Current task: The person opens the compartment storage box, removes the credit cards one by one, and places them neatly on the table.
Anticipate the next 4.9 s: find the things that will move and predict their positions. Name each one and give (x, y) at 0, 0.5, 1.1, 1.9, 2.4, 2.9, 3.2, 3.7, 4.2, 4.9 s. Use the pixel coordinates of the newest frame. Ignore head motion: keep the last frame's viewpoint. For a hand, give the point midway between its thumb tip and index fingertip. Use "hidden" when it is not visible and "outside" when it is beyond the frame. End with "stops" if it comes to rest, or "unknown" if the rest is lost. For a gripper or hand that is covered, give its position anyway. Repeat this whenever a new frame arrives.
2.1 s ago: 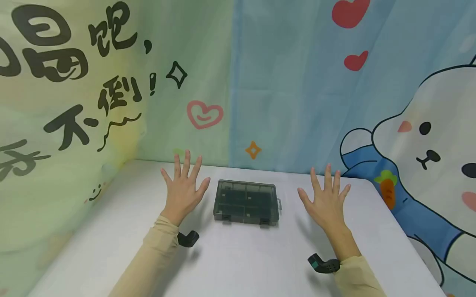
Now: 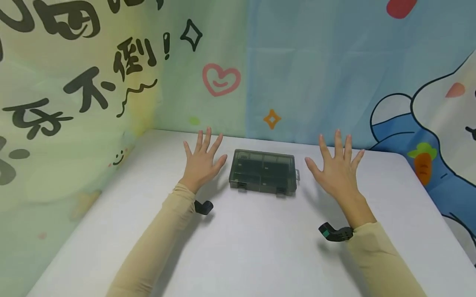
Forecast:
left hand: (230, 144) (232, 145) (239, 159) (242, 172) stops
right hand: (317, 146) (321, 144) (318, 155) (310, 171) (307, 170) (301, 176) (288, 187) (284, 191) stops

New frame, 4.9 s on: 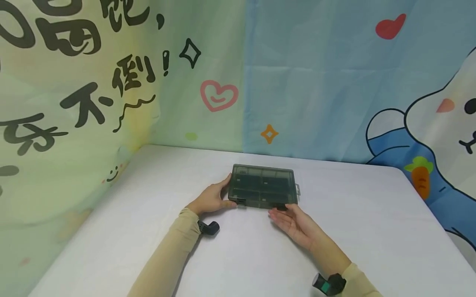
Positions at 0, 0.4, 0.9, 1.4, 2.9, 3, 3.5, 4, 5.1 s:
right hand: (284, 205) (285, 206) (285, 206) (287, 208) (287, 212) (287, 213) (288, 214) (288, 214) (251, 201)

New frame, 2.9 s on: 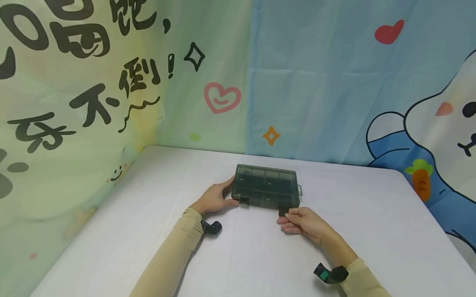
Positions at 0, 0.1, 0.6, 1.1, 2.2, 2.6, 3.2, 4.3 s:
right hand: (288, 212) (288, 214) (289, 214) (289, 214) (253, 201) (251, 200) (249, 199) (247, 203)

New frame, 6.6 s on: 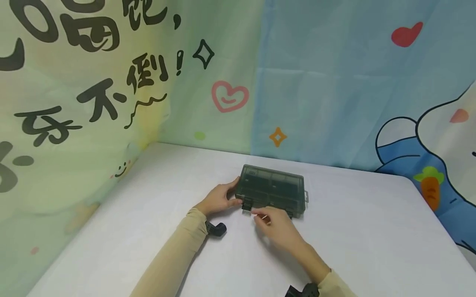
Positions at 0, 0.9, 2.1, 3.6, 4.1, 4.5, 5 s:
right hand: (259, 211) (303, 195) (303, 196) (306, 188) (308, 185) (308, 182) (309, 180)

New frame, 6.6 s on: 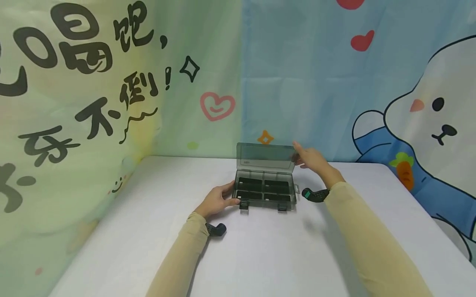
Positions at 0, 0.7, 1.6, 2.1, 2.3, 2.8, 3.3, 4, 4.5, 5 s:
right hand: (297, 151) (293, 144) (293, 163) (292, 168) (293, 169) (293, 169) (296, 165) (271, 184) (264, 194) (263, 195)

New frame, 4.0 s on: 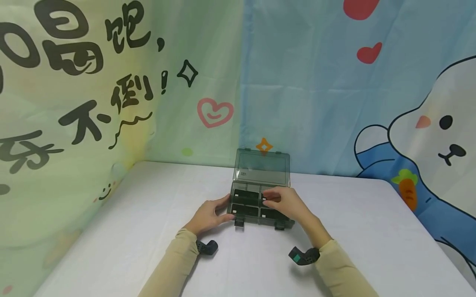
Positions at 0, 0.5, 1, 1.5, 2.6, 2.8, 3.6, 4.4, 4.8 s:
right hand: (268, 197) (260, 207) (260, 208) (261, 209) (260, 208) (259, 208) (257, 207) (258, 207) (261, 203)

